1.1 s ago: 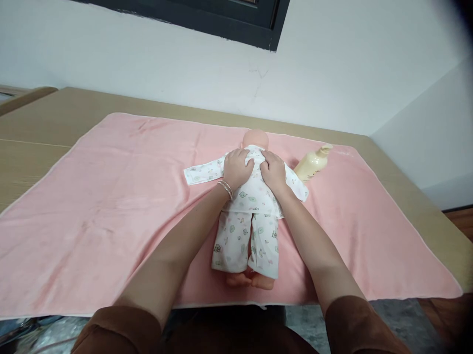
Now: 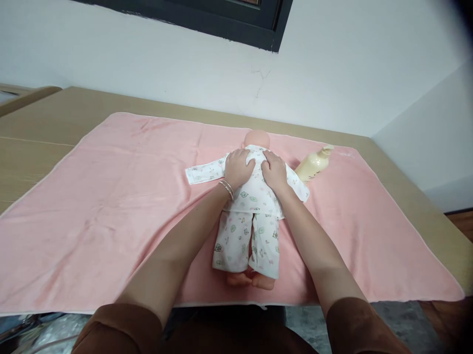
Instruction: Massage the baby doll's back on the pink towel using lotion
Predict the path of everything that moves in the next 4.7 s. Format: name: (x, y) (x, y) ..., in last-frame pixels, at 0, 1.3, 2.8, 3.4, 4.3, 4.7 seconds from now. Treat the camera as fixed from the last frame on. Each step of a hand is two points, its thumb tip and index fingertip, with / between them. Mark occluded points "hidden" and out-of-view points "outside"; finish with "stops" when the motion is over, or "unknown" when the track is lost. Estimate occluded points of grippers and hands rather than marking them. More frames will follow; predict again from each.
right hand: (265, 161)/(260, 153) (265, 162)/(258, 152) (265, 162)/(261, 155) (265, 162)/(262, 157) (266, 162)/(263, 155) (267, 159)/(268, 144)

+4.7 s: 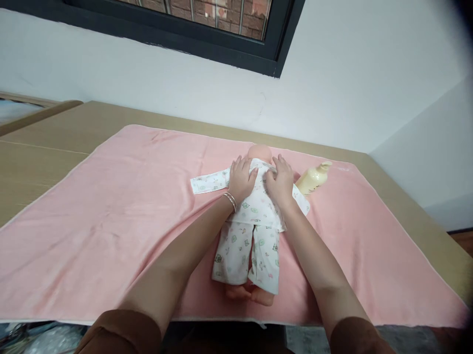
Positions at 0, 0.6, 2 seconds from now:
left hand: (255, 169)/(252, 159) (252, 168)/(251, 161) (300, 156)/(307, 162)
right hand: (269, 172)/(270, 158) (259, 174)/(260, 162) (330, 174)/(319, 163)

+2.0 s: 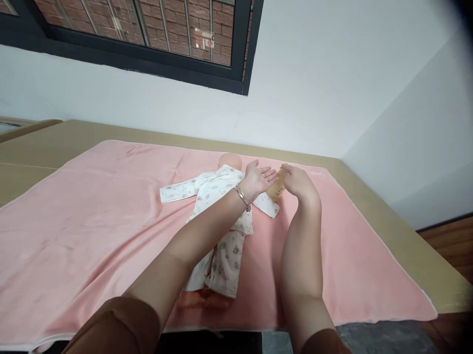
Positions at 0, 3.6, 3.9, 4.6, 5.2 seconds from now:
left hand: (260, 162)/(270, 167) (219, 179)/(214, 137) (235, 177)/(236, 146) (206, 156)/(209, 157) (217, 169)/(223, 177)
right hand: (285, 177)/(279, 167) (229, 202)/(204, 171) (223, 195)/(217, 152) (215, 178)/(217, 164) (220, 187)/(222, 177)

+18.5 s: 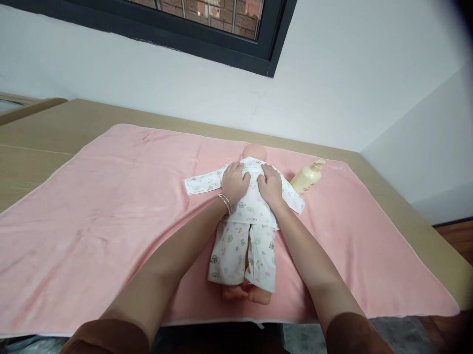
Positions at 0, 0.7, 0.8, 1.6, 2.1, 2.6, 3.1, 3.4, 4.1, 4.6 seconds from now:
left hand: (246, 172)/(246, 164) (245, 173)/(248, 167) (246, 172)/(249, 164) (249, 173)/(254, 168) (248, 170)/(250, 173) (246, 169)/(248, 170) (246, 169)/(249, 170) (246, 170)/(248, 167) stops

